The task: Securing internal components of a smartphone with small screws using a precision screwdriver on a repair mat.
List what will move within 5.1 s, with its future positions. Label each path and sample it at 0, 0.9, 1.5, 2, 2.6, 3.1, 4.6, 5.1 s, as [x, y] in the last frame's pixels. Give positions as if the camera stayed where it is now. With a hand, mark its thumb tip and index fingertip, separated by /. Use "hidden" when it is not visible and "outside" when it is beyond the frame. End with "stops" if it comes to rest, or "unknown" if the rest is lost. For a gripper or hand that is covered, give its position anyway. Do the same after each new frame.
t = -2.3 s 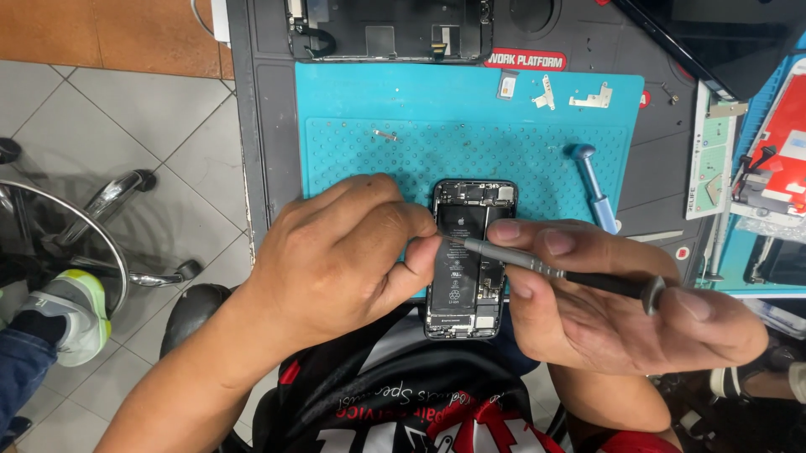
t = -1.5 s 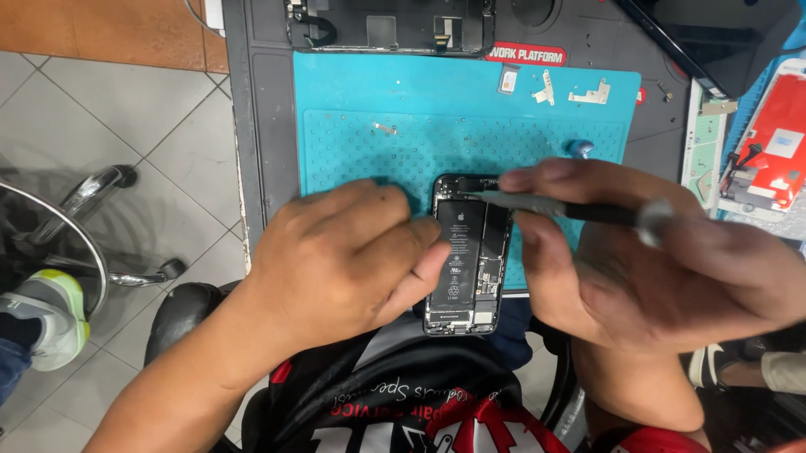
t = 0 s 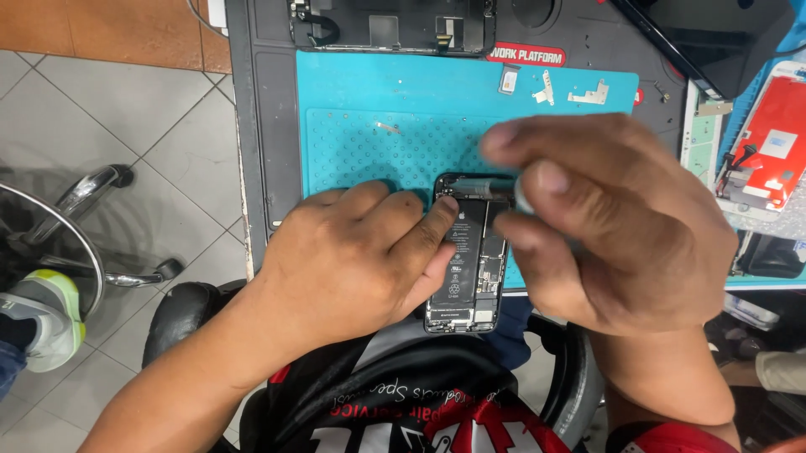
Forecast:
silver and black precision screwdriver: [496, 190] [498, 185] [491, 194] [529, 166] [499, 111] [535, 157] [532, 184] [534, 187]
left hand: [452, 247]/[445, 204] [451, 241]/[449, 197] [451, 243]/[449, 198] [447, 242]/[445, 199] [418, 213]/[407, 211] [397, 172]/[388, 175] [398, 176]/[382, 187] [399, 176]/[386, 186]
right hand: [508, 222]/[535, 173] [493, 226]/[552, 193] [513, 205]/[535, 204] [545, 171]/[639, 160] [525, 118]/[602, 120] [570, 156]/[676, 144] [567, 194]/[666, 183] [565, 198]/[671, 188]

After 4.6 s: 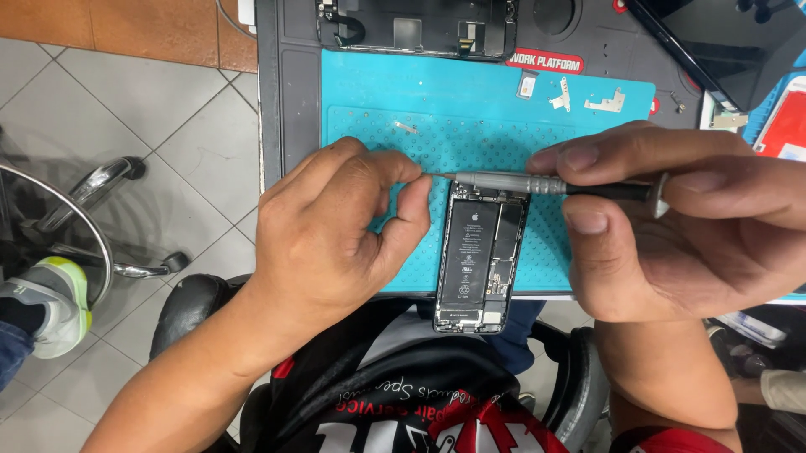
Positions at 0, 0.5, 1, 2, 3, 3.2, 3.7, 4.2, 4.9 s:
silver and black precision screwdriver: [554, 186] [556, 189] [554, 193] [531, 201] [519, 206] [521, 205] stops
left hand: [419, 175]/[403, 185] [420, 175]/[407, 184] [423, 177]/[409, 181] [415, 180]/[412, 175] [417, 180]/[412, 173] [426, 187]/[432, 179] [438, 192]/[442, 182] stops
right hand: [588, 198]/[690, 189] [585, 201]/[694, 194] [590, 207]/[690, 205] [549, 225]/[613, 210] [526, 223]/[572, 222] [535, 227]/[579, 219] [538, 223]/[588, 216] stops

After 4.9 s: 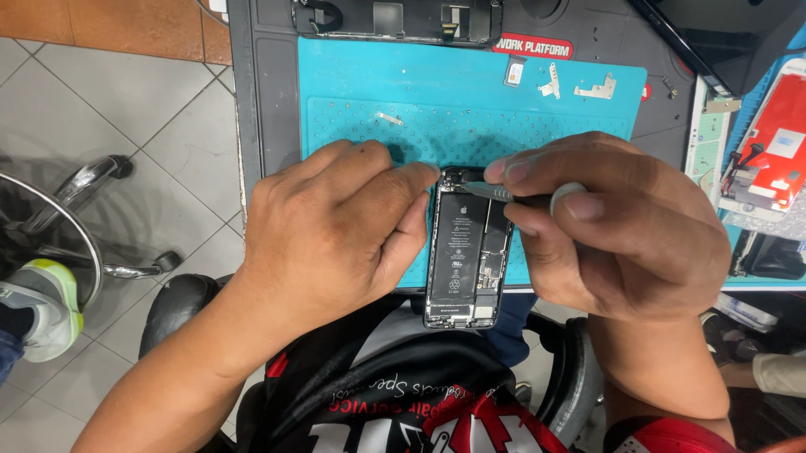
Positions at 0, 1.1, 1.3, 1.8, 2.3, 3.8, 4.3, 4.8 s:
silver and black precision screwdriver: [510, 194] [505, 192] [509, 204] [511, 201] [504, 190] [534, 172] [542, 178] [543, 184]
left hand: [423, 184]/[427, 174] [421, 184]/[426, 175] [418, 183]/[424, 178] [421, 185]/[425, 182] [402, 186]/[403, 189] [401, 158]/[389, 147] [400, 160]/[395, 157] [403, 164]/[400, 153]
right hand: [524, 216]/[571, 206] [526, 211]/[552, 181] [491, 222]/[558, 198] [520, 206]/[551, 210] [506, 200]/[552, 186] [561, 179]/[684, 184] [571, 182]/[700, 184] [570, 189]/[695, 187]

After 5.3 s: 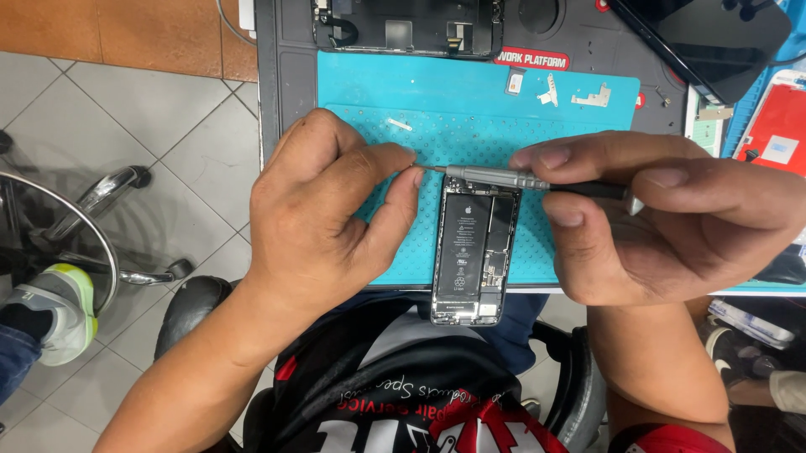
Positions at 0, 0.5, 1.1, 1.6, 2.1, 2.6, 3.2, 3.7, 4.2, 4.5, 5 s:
silver and black precision screwdriver: [535, 182] [537, 182] [539, 183] [552, 173] [531, 178] [512, 185] [510, 181] [517, 183] [528, 165] [514, 100] [530, 111]
left hand: [413, 164]/[409, 155] [415, 166]/[409, 155] [419, 170]/[404, 143] [420, 167]/[403, 150] [419, 168]/[404, 149] [406, 158]/[403, 148] [395, 157]/[402, 149] stops
right hand: [567, 186]/[667, 182] [569, 190]/[669, 187] [573, 193]/[671, 191] [566, 182]/[634, 172] [547, 194]/[599, 177] [527, 207]/[563, 187] [534, 186]/[540, 180] [514, 205]/[552, 198] [532, 163]/[579, 147] [545, 116]/[589, 103] [562, 120]/[623, 108]

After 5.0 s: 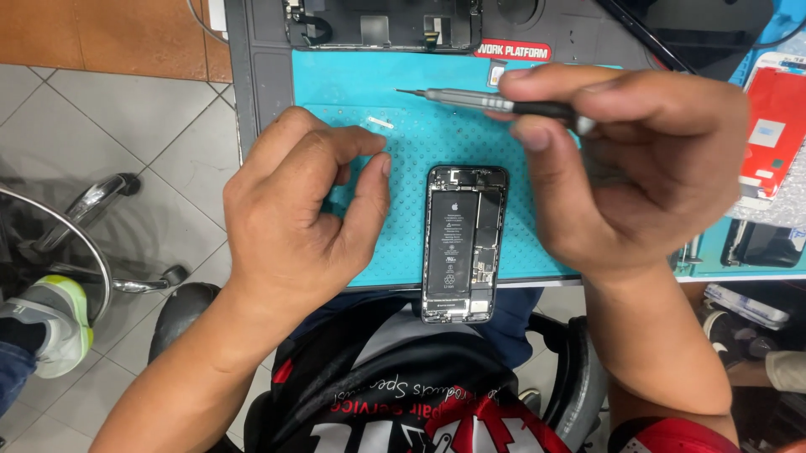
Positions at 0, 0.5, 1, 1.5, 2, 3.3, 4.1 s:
silver and black precision screwdriver: [506, 104] [538, 155] [535, 159] [534, 163] [531, 171] [575, 301] [508, 248]
opened smartphone with exposed battery: [463, 244] [463, 244] [463, 244] [463, 244] [463, 244] [472, 250] [492, 233]
left hand: [375, 153]/[375, 154] [404, 168]/[393, 159] [403, 167]/[398, 161] [403, 169]/[398, 163] [405, 168]/[395, 164] [452, 269]/[439, 223] [499, 336]/[431, 239]
right hand: [539, 113]/[599, 99] [582, 158]/[659, 139] [578, 163]/[655, 139] [578, 167]/[653, 149] [569, 174]/[655, 163] [604, 334]/[628, 330] [509, 269]/[518, 248]

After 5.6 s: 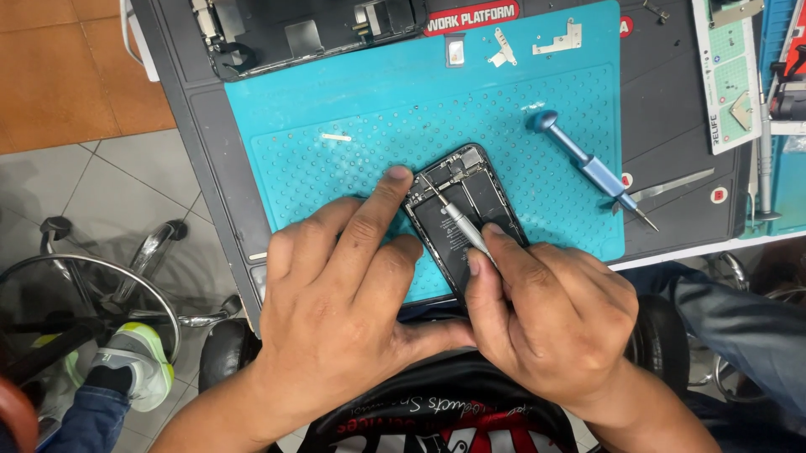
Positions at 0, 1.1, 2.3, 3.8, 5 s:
silver and black precision screwdriver: [475, 237] [453, 224] [448, 219] [461, 237] [500, 233]
left hand: [485, 338]/[406, 253] [469, 327]/[383, 286] [419, 296]/[382, 291] [420, 291]/[386, 288] [441, 314]/[396, 275]
right hand: [480, 252]/[491, 237] [455, 240]/[467, 220] [449, 231]/[462, 219] [437, 227]/[464, 225] [502, 258]/[507, 203]

